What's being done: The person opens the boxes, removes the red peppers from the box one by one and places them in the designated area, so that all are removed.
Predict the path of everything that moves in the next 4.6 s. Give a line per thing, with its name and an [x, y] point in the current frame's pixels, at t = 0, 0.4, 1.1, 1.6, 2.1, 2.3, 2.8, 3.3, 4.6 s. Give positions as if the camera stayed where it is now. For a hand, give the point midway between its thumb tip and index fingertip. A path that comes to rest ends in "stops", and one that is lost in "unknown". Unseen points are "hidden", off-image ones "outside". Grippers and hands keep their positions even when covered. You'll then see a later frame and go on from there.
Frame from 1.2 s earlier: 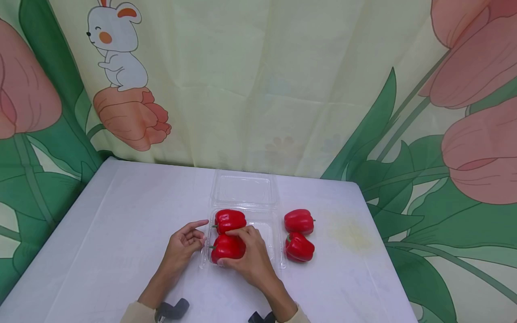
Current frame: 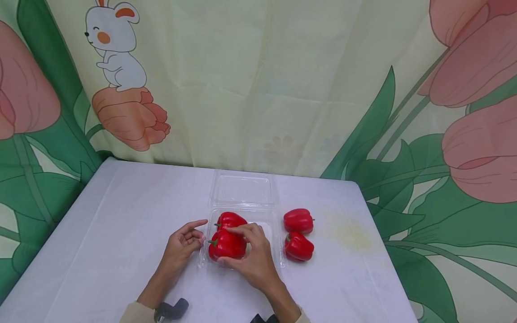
red bell pepper: [227, 245] [235, 239] [251, 229] [269, 222] [282, 220] [287, 219] [302, 218] [314, 215] [335, 217]
right hand: [225, 243] [233, 238] [250, 228] [270, 221] [284, 218] [290, 217] [304, 215] [317, 212] [340, 213]

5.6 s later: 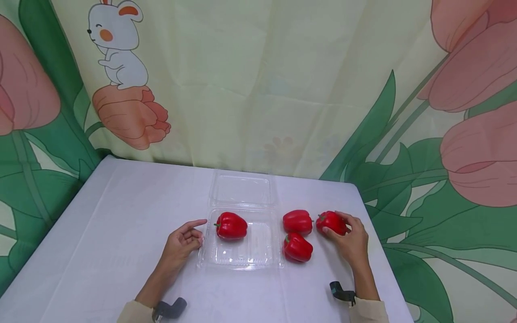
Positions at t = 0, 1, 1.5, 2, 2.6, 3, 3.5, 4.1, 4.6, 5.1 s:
right hand: [336, 222] [334, 212] [323, 210] [306, 211] [276, 216] [262, 218] [245, 222] [232, 224] stops

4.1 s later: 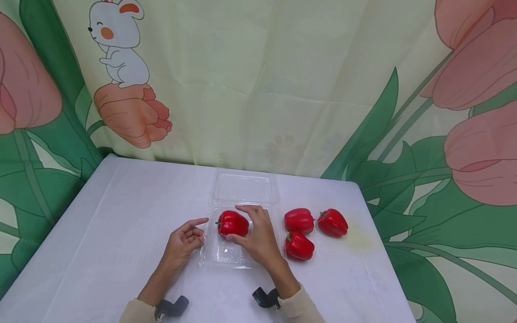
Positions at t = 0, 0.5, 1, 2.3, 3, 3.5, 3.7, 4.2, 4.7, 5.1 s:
red bell pepper: [233, 224] [233, 224] [233, 223] [260, 217] [282, 220] [298, 222] [305, 223] [318, 225] [329, 229] [335, 235]
right hand: [233, 223] [230, 225] [231, 224] [259, 217] [282, 220] [301, 222] [308, 222] [322, 223] [334, 227] [340, 232]

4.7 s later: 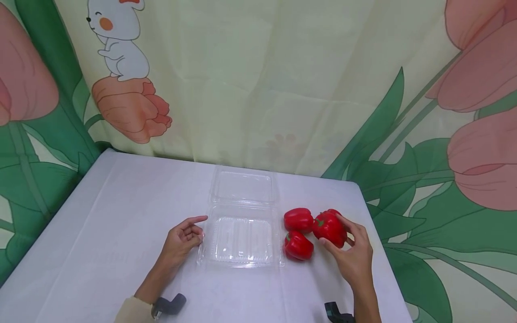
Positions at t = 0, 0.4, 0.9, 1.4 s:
red bell pepper: [330, 230] [335, 235] [335, 242] [333, 244]
right hand: [334, 228] [340, 233] [339, 239] [337, 241]

